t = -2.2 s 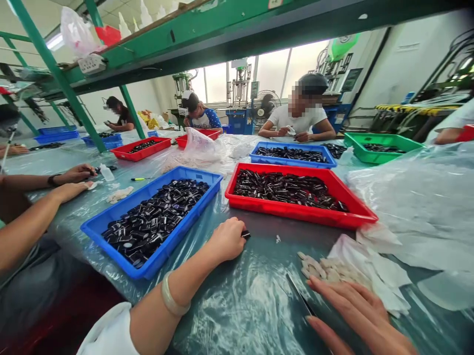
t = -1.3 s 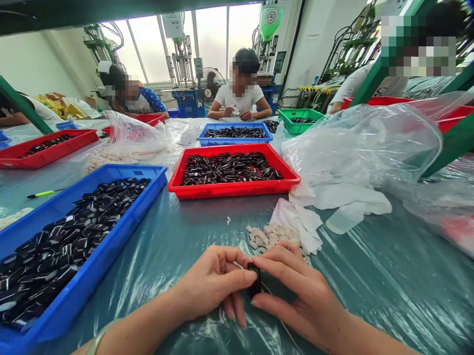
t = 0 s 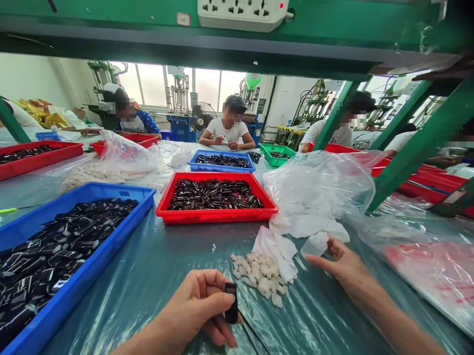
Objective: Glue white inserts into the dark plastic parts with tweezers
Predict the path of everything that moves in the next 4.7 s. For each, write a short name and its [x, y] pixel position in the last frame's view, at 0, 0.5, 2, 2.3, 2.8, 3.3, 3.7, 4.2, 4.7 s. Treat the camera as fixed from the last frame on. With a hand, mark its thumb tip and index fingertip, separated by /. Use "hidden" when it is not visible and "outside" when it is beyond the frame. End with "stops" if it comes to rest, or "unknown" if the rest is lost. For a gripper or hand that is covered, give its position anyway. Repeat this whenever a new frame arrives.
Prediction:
dark plastic part: [231, 302] [235, 311] [241, 330] [242, 331] [243, 336] stops
translucent glue bottle: [317, 245] [292, 253] [270, 292] [272, 295] [273, 301] [272, 299] [274, 303] [272, 302] [273, 299]
left hand: [242, 292]/[232, 297] [244, 315]/[241, 310] [248, 354]/[246, 339] [247, 354]/[247, 343] outside/[251, 350] outside stops
right hand: [306, 247]/[312, 234] [286, 257]/[278, 235] [279, 274]/[251, 279] [280, 275]/[253, 281] [274, 283]/[255, 289] [276, 287]/[253, 291] [278, 284]/[255, 291] [275, 279]/[253, 289] [277, 279]/[254, 289]

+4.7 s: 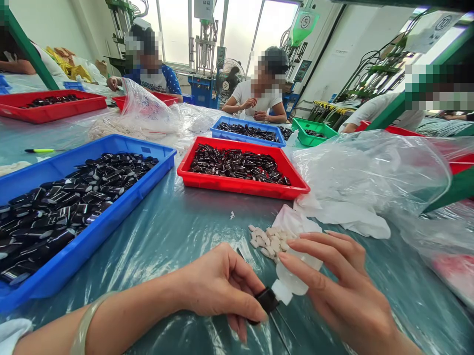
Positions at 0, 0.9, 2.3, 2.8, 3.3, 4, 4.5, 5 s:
dark plastic part: [266, 302] [260, 264] [257, 274] [269, 291] [270, 297] [271, 299] [264, 290] [261, 291]
translucent glue bottle: [295, 274] [304, 245] [352, 235] [319, 260] [303, 276] [300, 279] [331, 244] [349, 234]
left hand: [271, 324]/[273, 320] [280, 284]/[268, 272] [265, 284]/[266, 276] [274, 314]/[276, 305] [275, 318]/[277, 312] [276, 319]/[276, 316] [274, 314]/[275, 299] [268, 312]/[270, 297]
right hand: [311, 257]/[283, 261] [291, 247]/[288, 226] [335, 234]/[337, 225] [308, 254]/[303, 237] [317, 264]/[283, 250] [314, 276]/[284, 258] [313, 244]/[314, 227] [328, 232]/[333, 229]

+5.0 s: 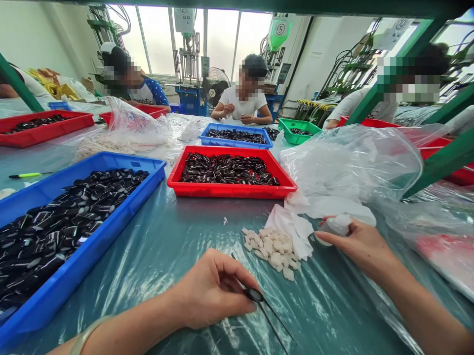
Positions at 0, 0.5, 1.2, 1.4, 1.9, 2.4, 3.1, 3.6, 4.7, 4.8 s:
dark plastic part: [253, 295] [250, 283] [254, 300] [253, 298] [250, 296] [251, 298] [250, 296] [245, 280] [255, 295] [255, 296]
small white insert: hidden hidden [269, 276] [258, 286] [253, 290] [253, 294] [250, 290] hidden [255, 290] [256, 290]
left hand: [260, 314]/[263, 299] [256, 297]/[254, 290] [256, 316]/[259, 306] [255, 314]/[259, 305] [255, 314]/[261, 307] [256, 314]/[260, 307] [256, 310]/[258, 306] [251, 262]/[244, 282] [257, 311]/[264, 309] [256, 311]/[264, 310]
right hand: [317, 228]/[322, 223] [305, 243]/[304, 244] [269, 277]/[270, 277] [262, 290]/[259, 293] [263, 296]/[251, 299] [267, 304]/[253, 311] [264, 300]/[246, 298] [254, 268]/[246, 283] [263, 287]/[255, 289] [261, 288]/[258, 291]

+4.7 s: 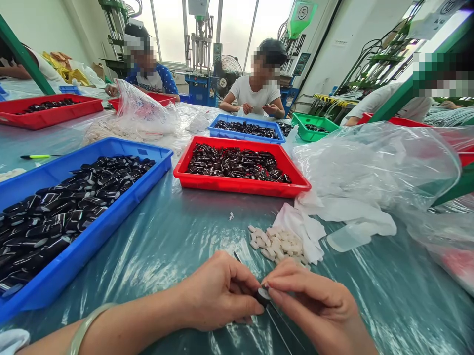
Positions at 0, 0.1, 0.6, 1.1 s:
right hand: [272, 290]/[264, 293] [270, 291]/[267, 295] [270, 300]/[258, 289] [270, 303]/[253, 290]

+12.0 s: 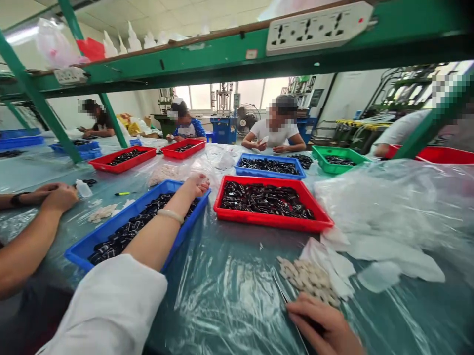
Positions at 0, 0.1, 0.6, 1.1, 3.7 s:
handful of small white pieces: [203, 184] [211, 192] [229, 218] [251, 249] [252, 260]
left hand: [212, 170]/[216, 174] [222, 182]/[226, 186] [268, 243]/[262, 237] [263, 244]/[257, 237] [266, 203]/[263, 198]

